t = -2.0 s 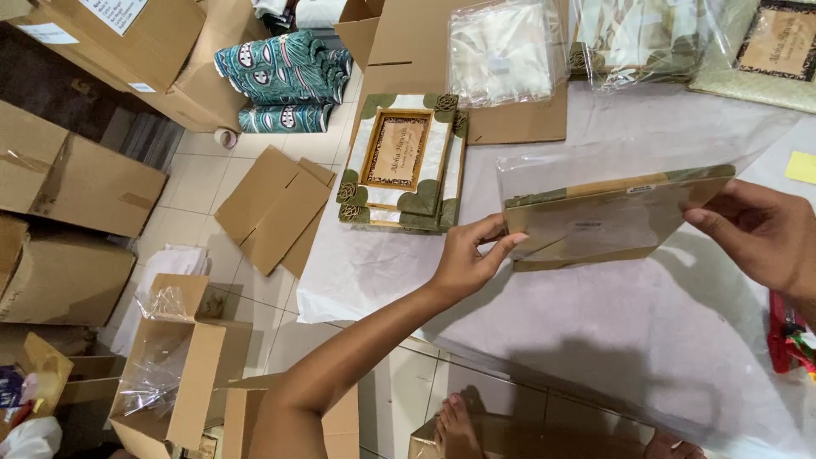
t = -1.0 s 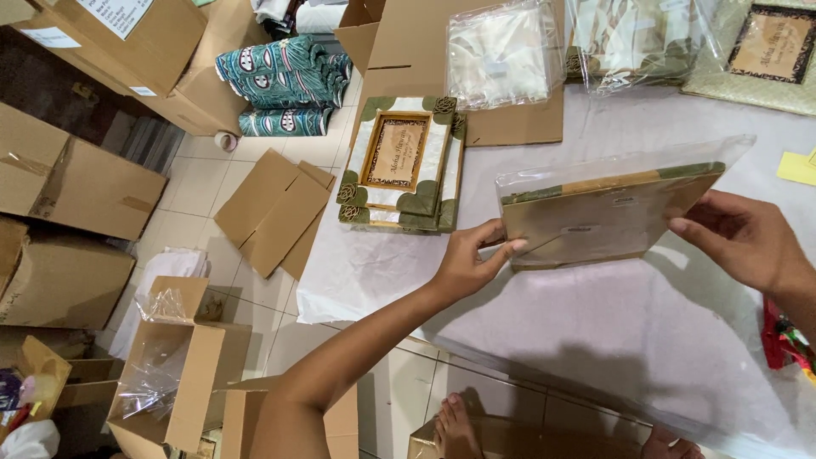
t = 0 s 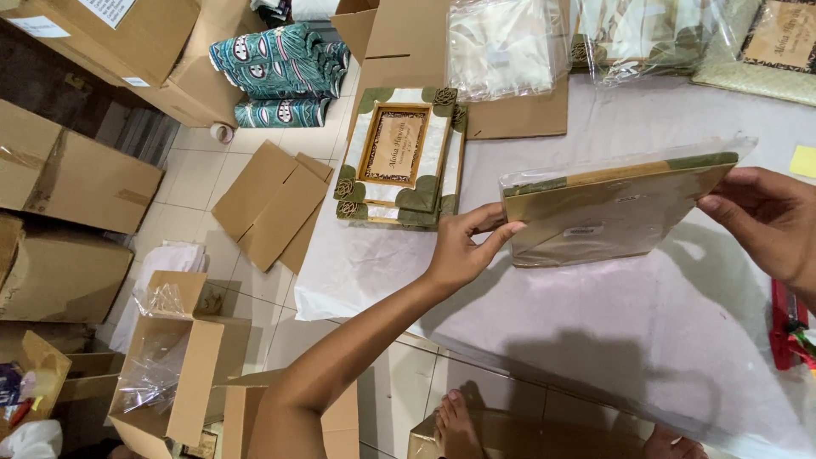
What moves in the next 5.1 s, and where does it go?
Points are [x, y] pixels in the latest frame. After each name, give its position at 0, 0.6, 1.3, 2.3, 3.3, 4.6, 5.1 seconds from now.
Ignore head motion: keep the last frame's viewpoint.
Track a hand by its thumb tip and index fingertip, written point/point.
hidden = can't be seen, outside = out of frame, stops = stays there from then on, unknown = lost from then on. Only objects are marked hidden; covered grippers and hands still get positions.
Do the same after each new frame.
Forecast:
photo frame in clear plastic sleeve: [604, 212] [606, 211] [594, 197] [590, 195] [576, 197] stops
small blue and white silica gel packet: hidden hidden hidden hidden hidden outside [673, 246]
left hand: [521, 229]/[523, 212] [523, 235]/[523, 216] [523, 215]/[516, 228] [572, 268]/[540, 213] [554, 269]/[540, 228] [557, 261]/[558, 261] [560, 256]/[541, 275]
right hand: [704, 202]/[706, 180] [694, 209]/[699, 200] [670, 230]/[668, 212] [632, 270]/[644, 221] [656, 267]/[645, 249] [802, 222]/[804, 217] [684, 247]/[666, 258]

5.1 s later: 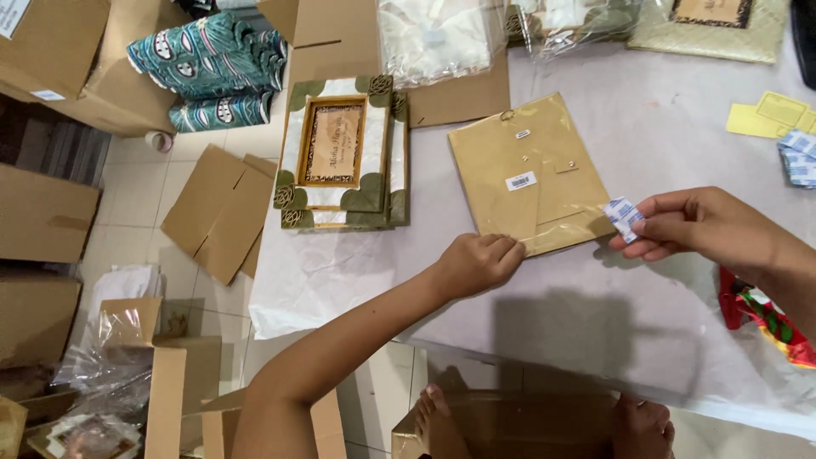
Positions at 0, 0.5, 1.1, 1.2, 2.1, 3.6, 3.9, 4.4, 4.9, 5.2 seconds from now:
photo frame in clear plastic sleeve: [530, 177] [545, 173] [548, 170] [547, 171] [557, 162] [551, 205] stops
small blue and white silica gel packet: [625, 218] [594, 239] [583, 190] [569, 176] [557, 148] [537, 140] stops
yellow printed card: [780, 108] [780, 108] [780, 108] [780, 108] [780, 108] [769, 111] [765, 112] [761, 111] [740, 98] [690, 127]
plain yellow card: [750, 121] [750, 121] [750, 121] [750, 121] [750, 121] [750, 121] [750, 121] [750, 121] [705, 117] [687, 138]
left hand: [516, 240]/[500, 262] [526, 224]/[512, 239] [532, 205]/[520, 221] [534, 208]/[521, 223] [528, 192]/[516, 211] [510, 277]/[525, 294] [510, 285]/[522, 301] [505, 282]/[517, 302] [507, 281]/[515, 302] [499, 277]/[511, 297]
right hand: [635, 219]/[620, 231] [611, 244]/[601, 244] [602, 205]/[615, 204] [595, 202]/[606, 202] [608, 217]/[581, 177] [758, 129]/[773, 116] [755, 126]/[773, 96] [758, 116]/[768, 97] [750, 90]/[750, 82] [676, 144]/[700, 130]

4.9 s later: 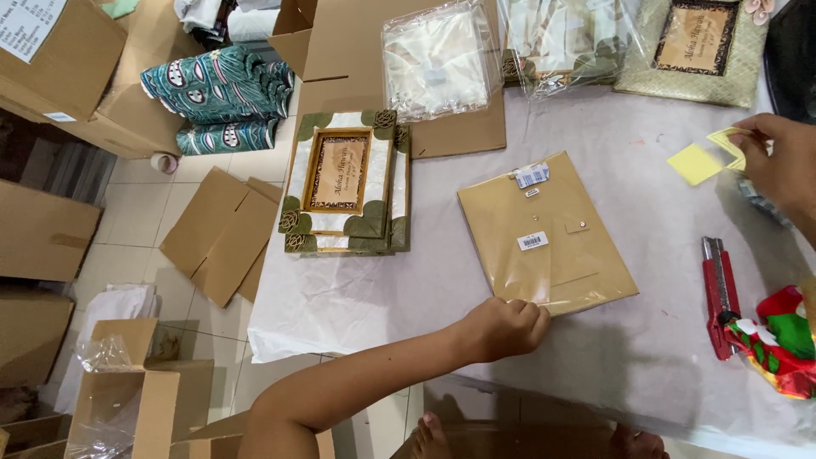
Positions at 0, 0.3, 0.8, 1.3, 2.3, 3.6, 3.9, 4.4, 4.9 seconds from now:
photo frame in clear plastic sleeve: [546, 237] [547, 236] [558, 225] [561, 220] [548, 231] [575, 243] [576, 245] stops
yellow printed card: [727, 140] [681, 167] [580, 302] [569, 271] [479, 200] hidden hidden hidden hidden
left hand: [509, 312]/[517, 332] [501, 308]/[513, 328] [533, 261]/[537, 272] [534, 257]/[537, 265] [540, 278]/[541, 286] [549, 255]/[546, 235] [552, 242]/[544, 240] [556, 244]/[547, 242] [560, 244]/[548, 244]
right hand: [736, 134]/[735, 127] [669, 183]/[690, 170] [600, 309]/[582, 295] [595, 299]/[566, 264] [606, 297]/[592, 258] [595, 243]/[598, 234] [591, 241]/[611, 250] [591, 235]/[583, 235] [592, 234]/[589, 238]

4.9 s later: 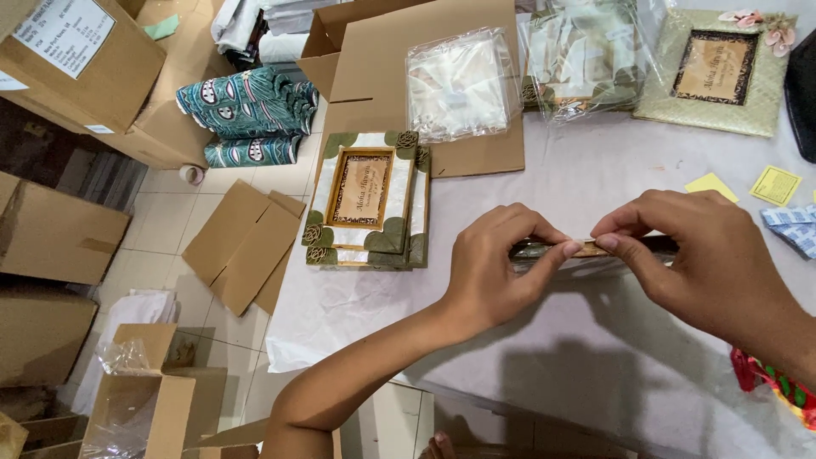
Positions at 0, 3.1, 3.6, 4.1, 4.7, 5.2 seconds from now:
photo frame in clear plastic sleeve: [589, 252] [608, 240] [609, 245] [614, 244] [594, 248] [598, 252]
left hand: [573, 245]/[561, 246] [573, 235]/[580, 194] [574, 240]/[580, 201] [580, 240]/[585, 202] [577, 239]/[567, 198] [579, 244]/[563, 204]

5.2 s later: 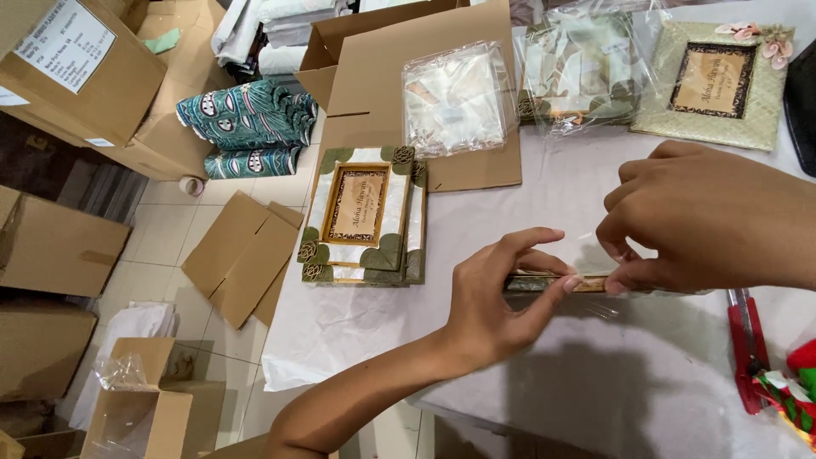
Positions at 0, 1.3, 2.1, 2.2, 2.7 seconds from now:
photo frame in clear plastic sleeve: [597, 284] [625, 285] [629, 284] stops
left hand: [575, 279]/[558, 238] [591, 273]/[591, 246] stops
right hand: [610, 296]/[638, 267] [682, 306]/[659, 288] [741, 306]/[661, 281] [732, 297]/[662, 277] [729, 299]/[665, 279]

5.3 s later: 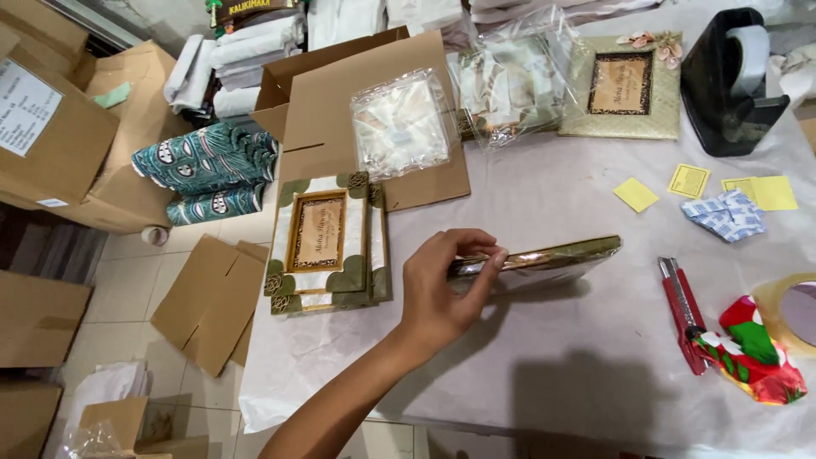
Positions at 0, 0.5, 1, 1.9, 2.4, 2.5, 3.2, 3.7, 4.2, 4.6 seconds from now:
strip of clear tape: hidden hidden hidden [760, 114] [719, 113] [710, 112] [618, 187] [538, 251] hidden hidden
left hand: [503, 255]/[494, 243] [498, 258]/[487, 246] [494, 260]/[494, 253] [495, 257]/[498, 251] [494, 258]/[494, 251] [493, 260]/[495, 253] [495, 262]/[486, 243] [499, 272]/[490, 255] [497, 261]/[486, 243] [504, 272]/[496, 254]

